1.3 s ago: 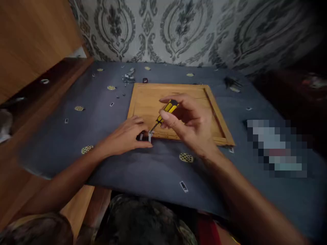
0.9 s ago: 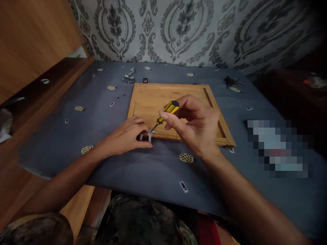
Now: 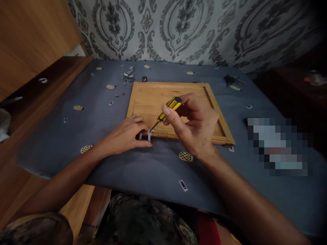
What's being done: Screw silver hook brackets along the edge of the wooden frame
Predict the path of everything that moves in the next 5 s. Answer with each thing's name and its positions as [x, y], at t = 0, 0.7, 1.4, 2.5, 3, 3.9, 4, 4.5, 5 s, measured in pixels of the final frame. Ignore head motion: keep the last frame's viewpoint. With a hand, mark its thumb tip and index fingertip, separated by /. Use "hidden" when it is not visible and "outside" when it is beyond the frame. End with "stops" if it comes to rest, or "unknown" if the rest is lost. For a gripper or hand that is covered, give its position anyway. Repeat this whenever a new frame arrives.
right hand: [158, 109]/[170, 113] [151, 115]/[165, 119] [164, 107]/[171, 115] [154, 116]/[159, 116] [152, 113]/[168, 118] [160, 109]/[167, 115] [159, 110]/[167, 116] [156, 114]/[157, 112] [153, 110]/[166, 118]

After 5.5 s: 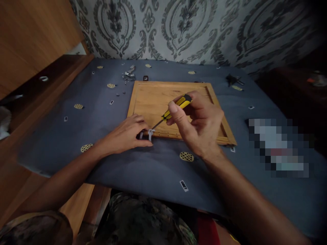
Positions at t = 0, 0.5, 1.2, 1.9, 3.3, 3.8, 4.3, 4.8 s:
yellow and black screwdriver: [171, 112] [167, 113] [163, 114] [183, 106] [166, 111] [162, 111] [163, 112] [173, 102]
right hand: [167, 104]/[172, 114] [161, 108]/[169, 117] [150, 113]/[168, 120] [179, 96]/[184, 113] [157, 112]/[167, 116] [153, 119]/[158, 119] [151, 118]/[163, 121] [166, 104]/[163, 101]

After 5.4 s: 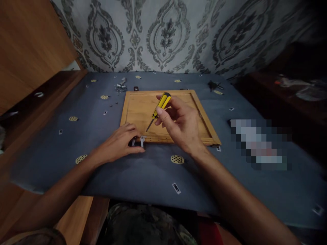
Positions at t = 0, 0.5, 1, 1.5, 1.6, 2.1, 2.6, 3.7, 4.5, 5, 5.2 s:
yellow and black screwdriver: [159, 110] [152, 115] [150, 117] [145, 120] [146, 118] [147, 119] [149, 120] [152, 119] [149, 121] [149, 120] [162, 113]
right hand: [151, 108]/[153, 107] [145, 115]/[148, 115] [143, 119]/[144, 118] [136, 124]/[147, 127] [136, 123]/[147, 126] [137, 123]/[151, 125] [137, 123]/[147, 122] [141, 120]/[150, 122] [139, 126]/[150, 128] [138, 123]/[156, 128] [150, 113]/[160, 121]

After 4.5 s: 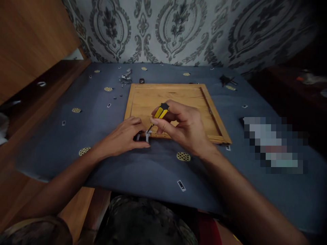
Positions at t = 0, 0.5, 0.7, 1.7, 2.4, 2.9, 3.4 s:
yellow and black screwdriver: [158, 115] [159, 114] [175, 106] [161, 114] [161, 113] [180, 104] [177, 106]
right hand: [147, 119]/[158, 123] [146, 117]/[165, 123] [161, 106]/[171, 115] [149, 115]/[160, 119] [151, 113]/[161, 117] [176, 88]/[175, 97] [173, 107]/[170, 99]

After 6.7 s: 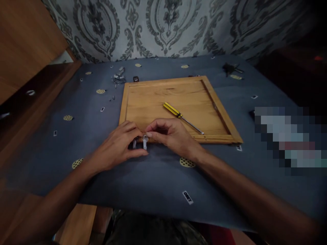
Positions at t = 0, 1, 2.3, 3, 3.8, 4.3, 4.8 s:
right hand: [145, 135]/[146, 135] [149, 138]/[147, 139] [149, 138]/[144, 142] [147, 138]/[139, 139] [147, 139]/[140, 142] [148, 140]/[141, 143] [149, 139]/[144, 142]

